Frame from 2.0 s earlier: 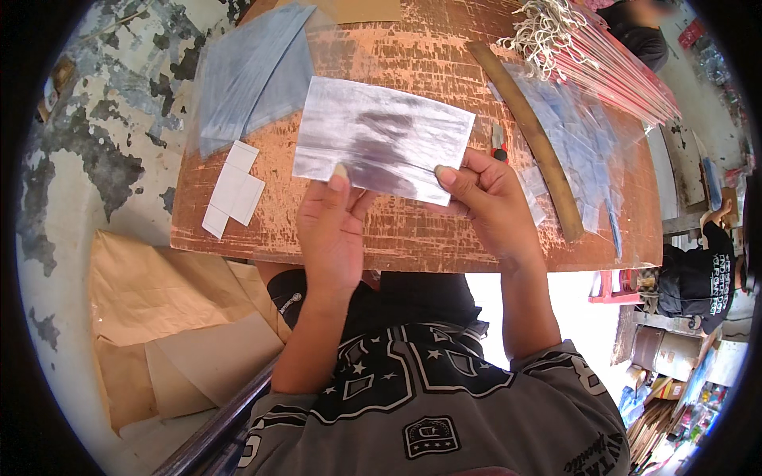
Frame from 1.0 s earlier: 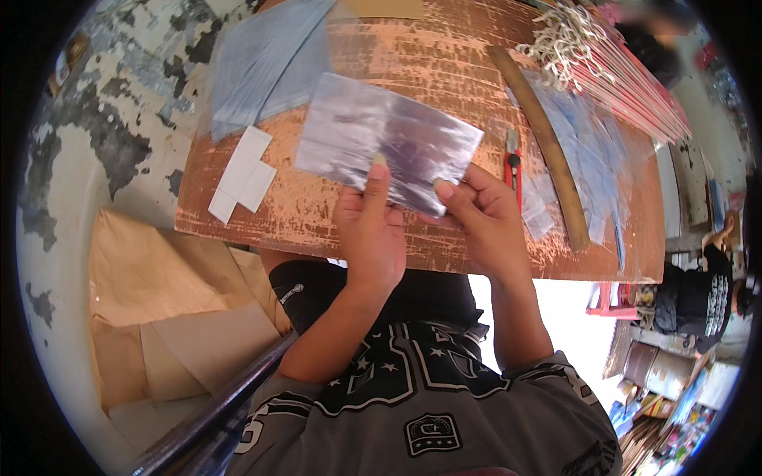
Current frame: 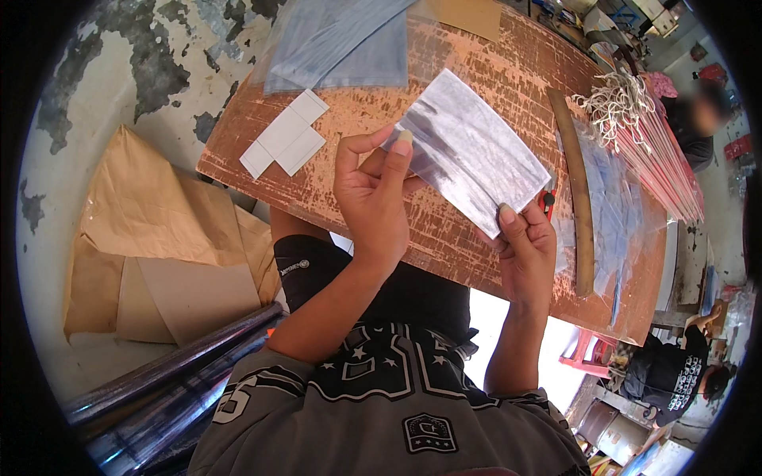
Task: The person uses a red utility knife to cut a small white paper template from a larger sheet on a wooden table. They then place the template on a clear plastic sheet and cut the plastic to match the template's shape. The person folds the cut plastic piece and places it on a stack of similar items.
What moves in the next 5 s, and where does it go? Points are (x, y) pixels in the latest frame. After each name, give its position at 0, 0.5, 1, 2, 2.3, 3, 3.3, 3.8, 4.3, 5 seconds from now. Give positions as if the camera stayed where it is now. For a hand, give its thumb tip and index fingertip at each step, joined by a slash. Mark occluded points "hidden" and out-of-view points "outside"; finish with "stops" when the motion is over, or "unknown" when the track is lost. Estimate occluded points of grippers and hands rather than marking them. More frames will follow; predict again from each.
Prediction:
stack of clear rectangular plastic sheets: (472, 151) (470, 152) (469, 153) (444, 162) (442, 171) (448, 198) (441, 206) (444, 210) stops
left hand: (402, 145)/(389, 130) (395, 144)/(386, 132) (393, 141)/(385, 126) (428, 142)/(432, 130) (439, 154)/(445, 148) (454, 186)/(455, 184) (450, 186)/(450, 186) (452, 190)/(453, 188) (448, 195)/(453, 191) (447, 193)/(450, 192)
right hand: (508, 209)/(501, 185) (508, 213)/(499, 189) (504, 211)/(498, 187) (466, 218)/(461, 197) (507, 210)/(498, 193) (476, 216)/(470, 215) (472, 218)/(469, 229) (477, 222)/(468, 228) (475, 227)/(464, 227) (473, 228)/(463, 234)

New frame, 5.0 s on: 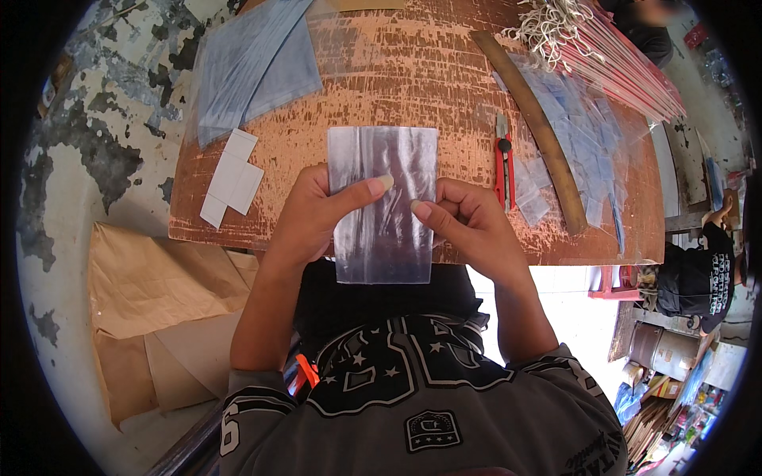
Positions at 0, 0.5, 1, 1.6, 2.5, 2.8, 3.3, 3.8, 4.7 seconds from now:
stack of clear rectangular plastic sheets: (382, 205) (382, 206) (373, 197) (374, 197) (378, 192) (376, 191) (356, 175) (357, 170) (346, 166)
left hand: (379, 182)/(387, 178) (378, 185)/(387, 177) (365, 171)/(373, 164) (364, 175)/(372, 164) (365, 168)/(374, 164) (360, 163)/(369, 160) (331, 150)/(340, 141) (325, 151)/(333, 140) (317, 153)/(320, 139)
right hand: (420, 207)/(415, 215) (421, 208)/(409, 210) (420, 196)/(419, 170) (425, 198)/(421, 162) (429, 182)/(423, 164) (420, 187)/(416, 195) (425, 192)/(407, 191) (402, 222)/(397, 217) (405, 209)/(402, 227)

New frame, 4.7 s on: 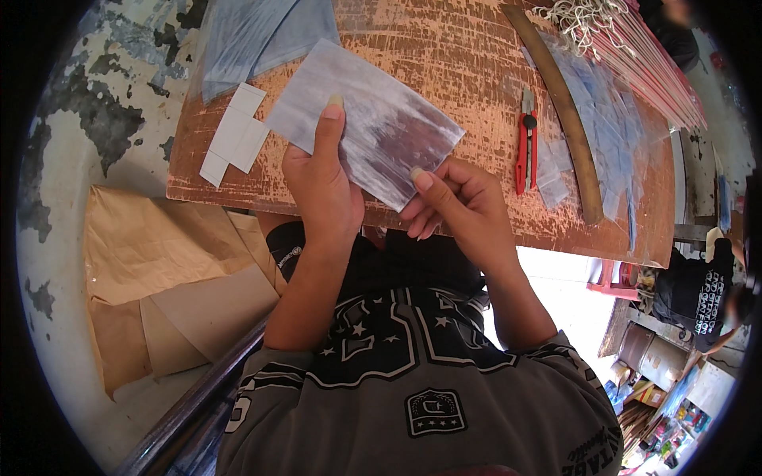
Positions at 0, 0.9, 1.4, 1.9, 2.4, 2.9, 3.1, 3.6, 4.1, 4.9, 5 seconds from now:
stack of clear rectangular plastic sheets: (362, 124) (365, 123) (369, 121) (385, 123) (390, 122) (384, 106) (382, 106) (391, 89) (353, 32) (340, 81) (346, 83)
left hand: (332, 108)/(335, 94) (336, 108)/(337, 92) (341, 110)/(347, 95) (309, 108)/(301, 94) (310, 107)/(304, 90) (353, 113)/(352, 94) (354, 108)/(351, 88) (375, 90)/(368, 70) (347, 17)/(349, 7) (352, 69)/(362, 62) (356, 73)/(367, 66)
right hand: (423, 176)/(418, 195) (426, 173)/(421, 192) (432, 173)/(432, 192) (448, 173)/(447, 192) (449, 171)/(448, 192) (438, 171)/(435, 189) (429, 176)/(423, 194) (428, 168)/(414, 179) (440, 176)/(423, 165) (520, 158)/(544, 137) (528, 151)/(549, 131)

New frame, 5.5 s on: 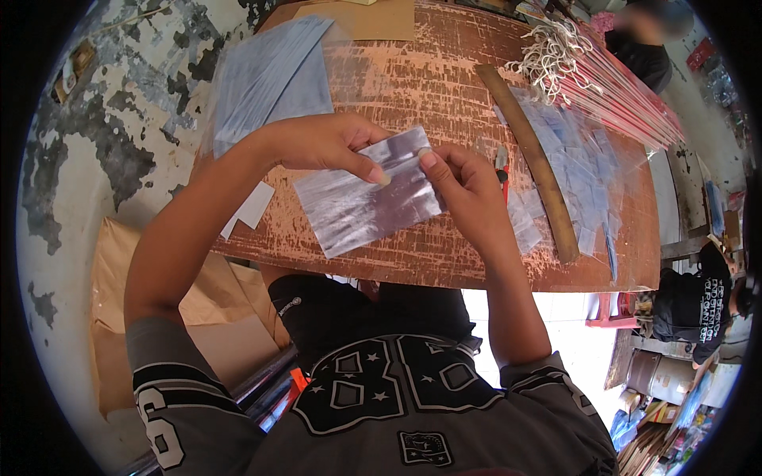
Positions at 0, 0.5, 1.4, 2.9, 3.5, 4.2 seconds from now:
stack of clear rectangular plastic sheets: (370, 193) (378, 209) (433, 149) (412, 160) (387, 188) (393, 190)
left hand: (387, 183)/(398, 174) (391, 202)/(403, 190) (367, 150)/(375, 143) (343, 164)/(321, 119) (333, 165)/(349, 160) (338, 173)/(351, 164)
right hand: (426, 156)/(421, 163) (435, 174)/(426, 184) (503, 142)/(488, 147) (491, 153)/(477, 166) (461, 166)/(448, 172) (463, 168)/(471, 149)

